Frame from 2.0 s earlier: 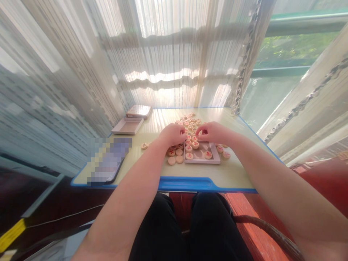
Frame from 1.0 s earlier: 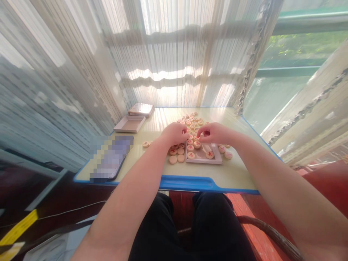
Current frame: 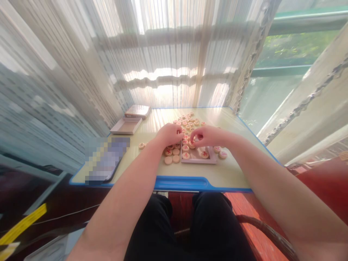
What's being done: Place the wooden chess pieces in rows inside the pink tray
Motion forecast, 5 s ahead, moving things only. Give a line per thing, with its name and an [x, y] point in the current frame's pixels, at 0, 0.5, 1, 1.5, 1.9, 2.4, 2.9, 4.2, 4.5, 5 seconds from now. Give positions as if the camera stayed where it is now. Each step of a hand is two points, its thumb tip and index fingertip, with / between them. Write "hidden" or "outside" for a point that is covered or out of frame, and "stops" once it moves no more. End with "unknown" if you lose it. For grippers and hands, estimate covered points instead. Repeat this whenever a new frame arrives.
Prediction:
pink tray: [198, 153] [198, 153] [198, 153] [198, 153] [199, 149] [197, 145] stops
round wooden chess piece with red character: [205, 154] [205, 154] [205, 154] [205, 153] [203, 144] [200, 139] [201, 141] [193, 147] stops
left hand: [181, 135]/[180, 138] [181, 135]/[180, 137] [181, 135]/[180, 137] [181, 135]/[179, 138] [183, 132]/[179, 138] [180, 129]/[180, 133] [177, 130]/[184, 131] [177, 131]/[181, 133] stops
right hand: [195, 146]/[192, 144] [195, 146]/[192, 143] [200, 149]/[201, 146] [205, 153]/[205, 149] [204, 146]/[204, 144] [201, 141]/[201, 140] [201, 142]/[200, 140] [200, 147]/[200, 147] [199, 144]/[202, 146] [196, 149]/[202, 149]

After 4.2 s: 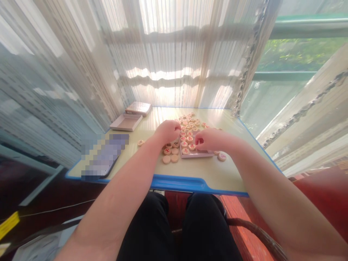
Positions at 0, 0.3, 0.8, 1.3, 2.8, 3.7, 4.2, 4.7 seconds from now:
right hand: [199, 147]/[200, 148] [198, 144]/[202, 147] [195, 149]/[201, 150] [194, 145]/[197, 146] [196, 126]/[192, 125] [208, 134]/[204, 133] [207, 132]/[204, 133] unknown

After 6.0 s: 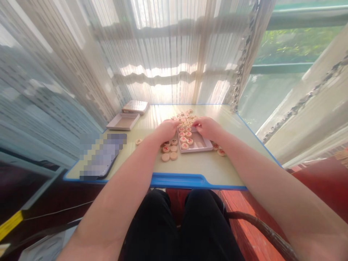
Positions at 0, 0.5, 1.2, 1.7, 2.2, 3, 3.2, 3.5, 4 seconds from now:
round wooden chess piece with red character: hidden hidden hidden hidden hidden [177, 125] [177, 123] [178, 123] [181, 118]
left hand: [175, 127]/[182, 124] [176, 127]/[183, 125] [175, 126]/[182, 127] [173, 128]/[183, 126] [178, 126]/[180, 126] [177, 127]/[178, 125] [176, 125]/[178, 123] [175, 124]/[179, 122] [180, 120]/[181, 119]

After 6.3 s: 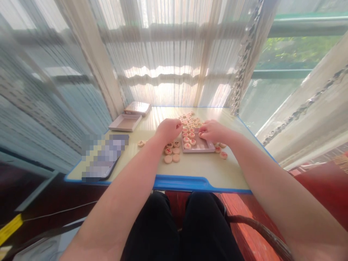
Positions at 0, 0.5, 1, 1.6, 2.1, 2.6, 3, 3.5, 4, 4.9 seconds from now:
round wooden chess piece with red character: [201, 134] [199, 134] [200, 137] [199, 146] [195, 146] stops
right hand: [201, 135]/[199, 137] [199, 133]/[196, 133] [202, 137]/[201, 138] [203, 144]/[200, 145] [201, 147]/[200, 146] [200, 145]/[200, 145] [196, 143]/[200, 145] [201, 126]/[202, 127] [212, 123]/[211, 125] [206, 123]/[208, 126]

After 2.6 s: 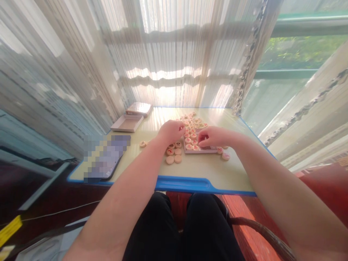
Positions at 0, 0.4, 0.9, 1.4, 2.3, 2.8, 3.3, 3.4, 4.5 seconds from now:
left hand: [183, 128]/[181, 134] [184, 129]/[182, 134] [182, 125]/[183, 125] [180, 128]/[179, 128] [178, 126]/[178, 126] [173, 126]/[175, 123] [173, 129]/[174, 126] [173, 128]/[175, 126] [175, 127]/[174, 122]
right hand: [201, 146]/[201, 146] [198, 144]/[202, 146] [203, 127]/[203, 127] [213, 123]/[212, 126] [207, 124]/[210, 126] stops

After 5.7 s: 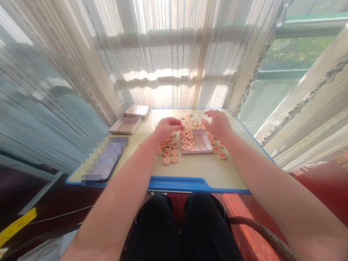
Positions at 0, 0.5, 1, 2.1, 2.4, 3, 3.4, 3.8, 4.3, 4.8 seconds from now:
round wooden chess piece with red character: [181, 128] [185, 128] [187, 133] [191, 141] [190, 140] hidden hidden hidden hidden hidden
left hand: [181, 129]/[181, 124] [185, 130]/[184, 123] [182, 126]/[183, 124] [182, 126]/[182, 130] [183, 127]/[182, 129] [179, 124]/[178, 126] [180, 125]/[179, 127] [182, 128]/[181, 124] [175, 128]/[173, 130] [169, 129]/[172, 126]
right hand: [203, 121]/[203, 116] [188, 134]/[186, 129] [188, 135]/[189, 133] [193, 144]/[191, 142] [194, 141]/[190, 139] [195, 129]/[193, 130] [200, 131]/[193, 131] stops

